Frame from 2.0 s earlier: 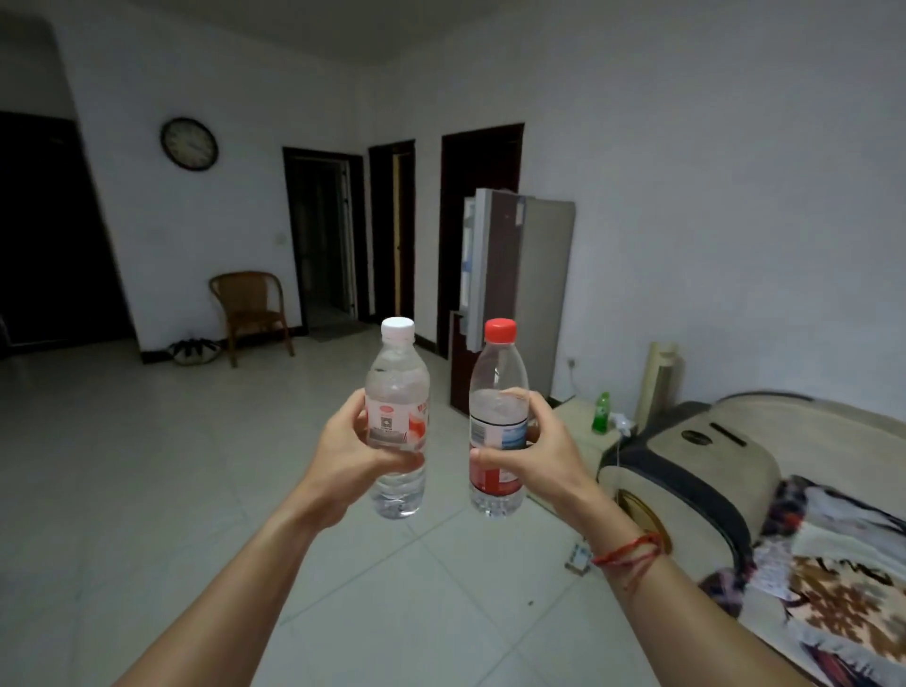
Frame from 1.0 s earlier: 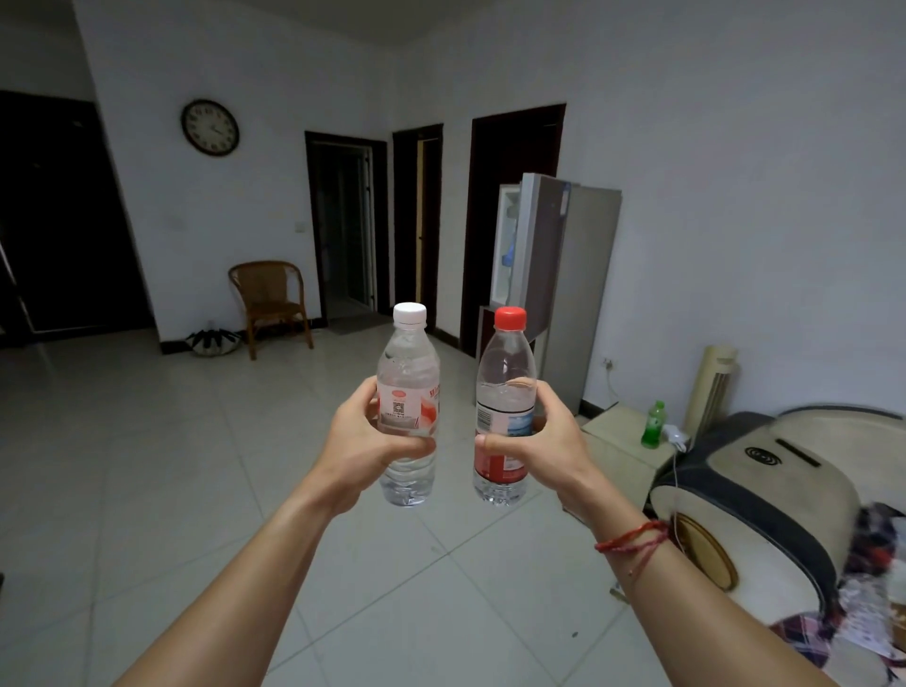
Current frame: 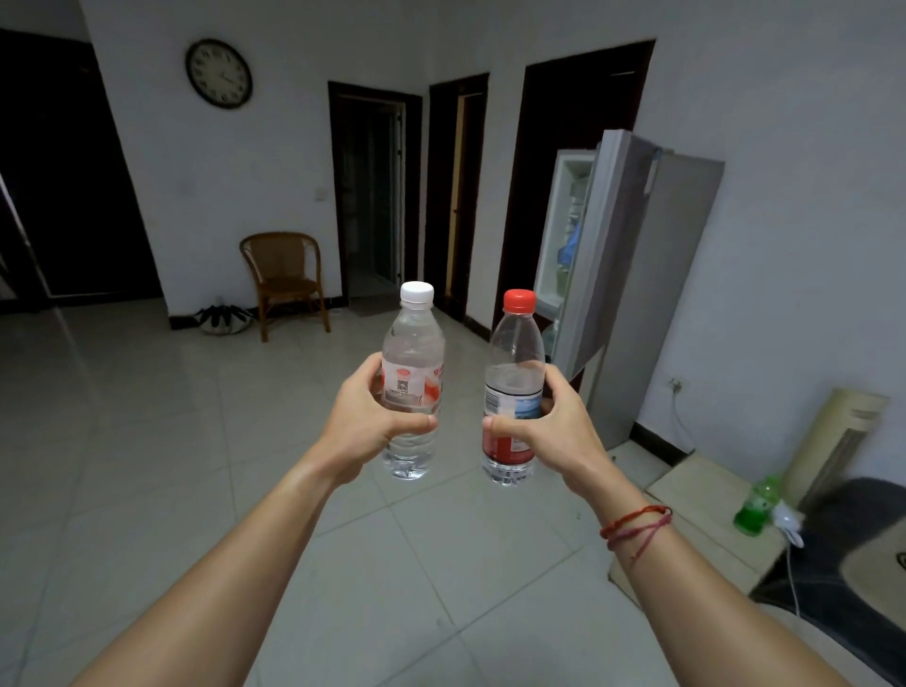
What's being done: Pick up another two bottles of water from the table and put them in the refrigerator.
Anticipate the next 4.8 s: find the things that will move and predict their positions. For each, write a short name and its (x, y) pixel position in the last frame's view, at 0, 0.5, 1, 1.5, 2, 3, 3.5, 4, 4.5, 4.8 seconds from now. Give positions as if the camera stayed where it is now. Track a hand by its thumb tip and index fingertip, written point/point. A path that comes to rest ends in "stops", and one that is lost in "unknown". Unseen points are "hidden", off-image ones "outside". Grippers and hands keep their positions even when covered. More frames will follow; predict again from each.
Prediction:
clear water bottle with white cap and pink label: (412, 382) (393, 292) (404, 263) (420, 239) (428, 228) (503, 228) (548, 244) (554, 251) (560, 260) (574, 266)
clear water bottle with red cap and red-white label: (512, 390) (454, 304) (447, 271) (454, 249) (455, 236) (521, 235) (550, 247) (543, 254) (547, 262) (562, 268)
left hand: (432, 430)/(414, 377) (404, 319)/(396, 285) (412, 284)/(406, 260) (425, 255)/(422, 236) (432, 239)/(430, 225) (502, 238)/(507, 227) (540, 253)/(551, 247) (542, 260)/(554, 256) (548, 268)/(562, 265) (562, 274)/(578, 270)
right hand: (483, 426)/(511, 372) (432, 322)/(455, 293) (431, 282)/(448, 265) (443, 260)/(453, 244) (447, 246)/(455, 233) (512, 243)/(524, 233) (543, 256)/(555, 248) (538, 262)/(550, 257) (542, 269)/(556, 266) (557, 275)/(567, 273)

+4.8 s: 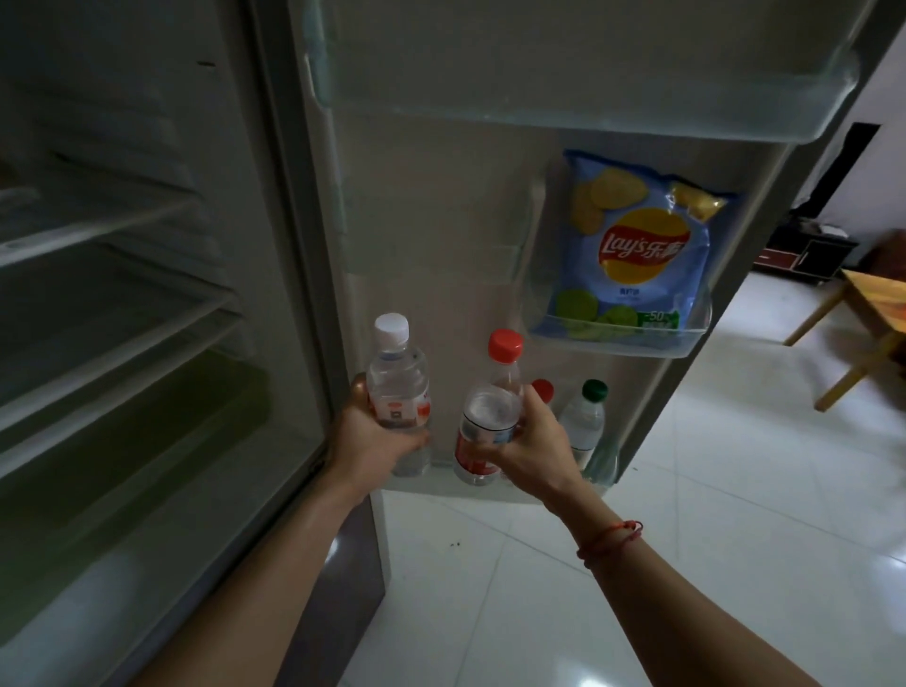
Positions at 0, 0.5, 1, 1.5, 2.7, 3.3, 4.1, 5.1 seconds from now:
clear water bottle with white cap and pink label: (401, 397) (409, 401) (410, 413) (410, 415) stops
clear water bottle with red cap and red-white label: (490, 411) (467, 412) (465, 427) (463, 426) (465, 417) stops
left hand: (432, 437)/(402, 390) (435, 437)/(411, 393) (432, 450)/(413, 407) (433, 451)/(412, 406) (403, 445)/(365, 391) (369, 478)/(318, 403) (229, 570)/(128, 484) outside
right hand: (462, 449)/(492, 402) (443, 437)/(469, 395) (444, 454)/(469, 414) (444, 452)/(469, 412) (450, 446)/(485, 390) (455, 466)/(480, 388) (325, 511)/(337, 397) outside/(237, 597)

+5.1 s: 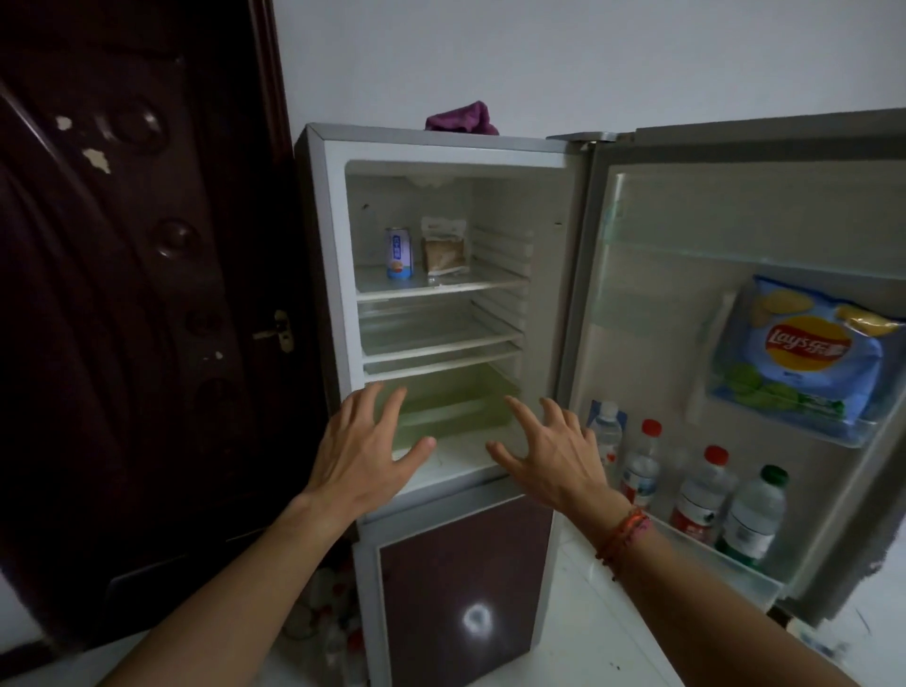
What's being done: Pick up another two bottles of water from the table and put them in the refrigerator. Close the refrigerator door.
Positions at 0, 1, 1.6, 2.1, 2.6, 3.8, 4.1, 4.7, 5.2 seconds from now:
upper refrigerator door, dark red with silver trim: (736, 361) (736, 361) (736, 361) (736, 361) (691, 323) (692, 369) (664, 375) (542, 340) (505, 318)
left hand: (432, 436)/(399, 388) (571, 521)/(525, 445) (891, 537)/(838, 452) outside outside (896, 553)/outside (784, 570)/(829, 487) (553, 509)/(517, 419) (421, 429)/(378, 368)
right hand: (489, 439)/(509, 390) (624, 516)/(645, 451) outside outside outside (859, 547)/(889, 512) (738, 546)/(779, 479) (514, 496)/(559, 410) (417, 412)/(441, 351)

